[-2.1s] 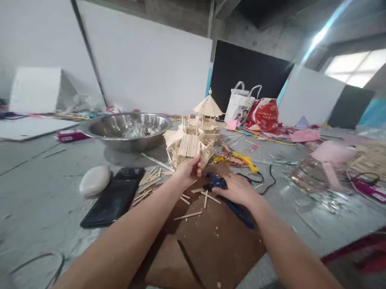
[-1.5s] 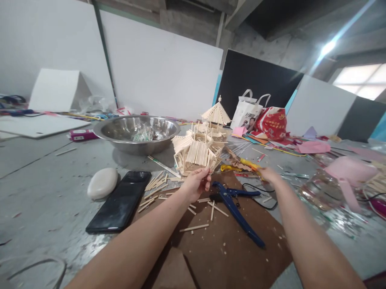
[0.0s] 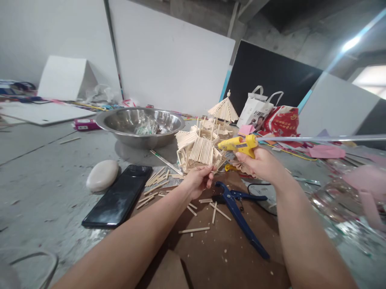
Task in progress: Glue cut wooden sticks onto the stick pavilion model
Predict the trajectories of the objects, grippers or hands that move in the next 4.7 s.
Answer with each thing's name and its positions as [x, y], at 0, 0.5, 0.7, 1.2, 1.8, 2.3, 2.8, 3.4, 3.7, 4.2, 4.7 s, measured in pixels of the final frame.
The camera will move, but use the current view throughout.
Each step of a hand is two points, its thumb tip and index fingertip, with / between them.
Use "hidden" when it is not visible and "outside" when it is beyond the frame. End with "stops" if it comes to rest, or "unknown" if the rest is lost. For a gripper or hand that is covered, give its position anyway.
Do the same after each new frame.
yellow hot glue gun: [242, 144] [241, 145] [241, 145] [240, 146] [238, 150] [238, 151] [242, 145] stops

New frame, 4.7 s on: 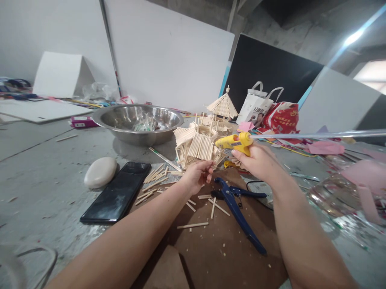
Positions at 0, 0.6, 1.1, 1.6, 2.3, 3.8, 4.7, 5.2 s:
yellow hot glue gun: [239, 142] [240, 142] [239, 142] [239, 142] [240, 141] [264, 141] [260, 145] [259, 143]
short wooden stick: hidden hidden hidden hidden hidden hidden [194, 192] [214, 172]
left hand: [213, 162]/[215, 165] [212, 164]/[215, 164] [213, 164]/[215, 165] [213, 163]/[215, 164] [212, 164]/[215, 164] [186, 187]/[185, 191] [189, 196]/[188, 198] [214, 179]/[215, 184]
right hand: [235, 151]/[236, 149] [236, 151]/[237, 149] [235, 151]/[236, 149] [235, 152]/[236, 149] [235, 150]/[236, 147] [260, 148]/[262, 155] [257, 151]/[262, 155] [256, 149]/[259, 152]

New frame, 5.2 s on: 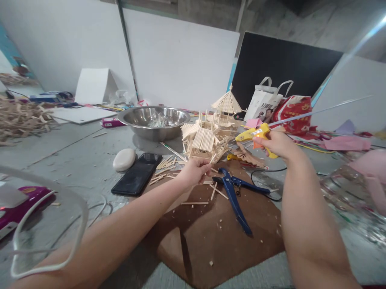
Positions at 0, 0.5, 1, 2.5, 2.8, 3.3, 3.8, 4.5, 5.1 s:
yellow hot glue gun: [257, 134] [254, 134] [251, 135] [246, 137] [246, 137] [246, 137] [246, 137] [243, 126] [234, 128]
short wooden stick: [212, 159] [220, 157] [222, 151] [219, 152] [219, 152] [220, 151] [219, 151] [221, 152] [222, 152]
left hand: [213, 165]/[213, 170] [219, 165]/[216, 173] [219, 153]/[218, 157] [217, 152]/[216, 156] [216, 152]/[215, 155] [216, 151]/[216, 155] [215, 152]/[215, 155] [217, 156]/[220, 158] [222, 157]/[225, 162]
right hand: [253, 139]/[257, 143] [251, 140]/[254, 141] [249, 140]/[253, 143] [244, 144]/[248, 143] [244, 144]/[248, 143] [244, 143]/[248, 143] [245, 143]/[248, 143] [230, 136]/[232, 136] [222, 141]/[224, 137]

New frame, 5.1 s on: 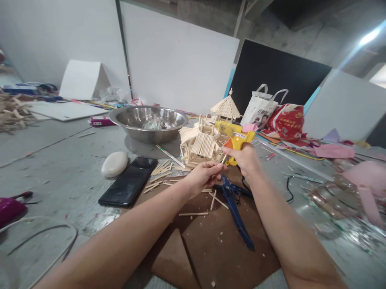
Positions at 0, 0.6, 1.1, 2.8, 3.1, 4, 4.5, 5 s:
left hand: [223, 165]/[227, 170] [220, 163]/[218, 168] [215, 158]/[215, 162] [212, 159]/[213, 161] [215, 160]/[215, 163] [215, 159]/[214, 163] stops

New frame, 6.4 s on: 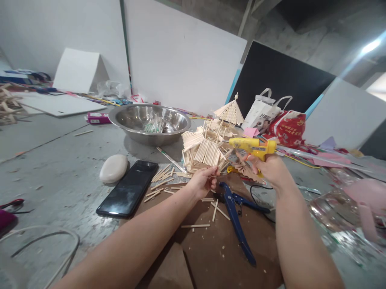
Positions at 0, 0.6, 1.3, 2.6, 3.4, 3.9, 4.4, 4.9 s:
yellow hot glue gun: [255, 148] [245, 154] [244, 154] [242, 157] [242, 158] [247, 153] stops
left hand: [217, 167]/[217, 171] [217, 167]/[217, 171] [218, 167]/[217, 172] [220, 174]/[218, 178] [221, 175]/[219, 179] [219, 172]/[217, 176] [220, 169]/[218, 173] [218, 168]/[218, 170]
right hand: [248, 155]/[246, 160] [240, 160]/[242, 162] [238, 161]/[242, 163] [237, 165]/[240, 166] [237, 165]/[240, 167] [242, 160]/[242, 162] stops

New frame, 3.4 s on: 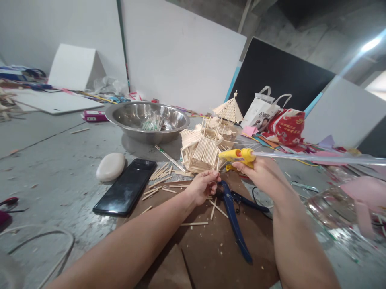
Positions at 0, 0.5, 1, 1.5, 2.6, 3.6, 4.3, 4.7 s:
left hand: [220, 173]/[218, 177] [218, 170]/[216, 174] [218, 167]/[216, 171] stops

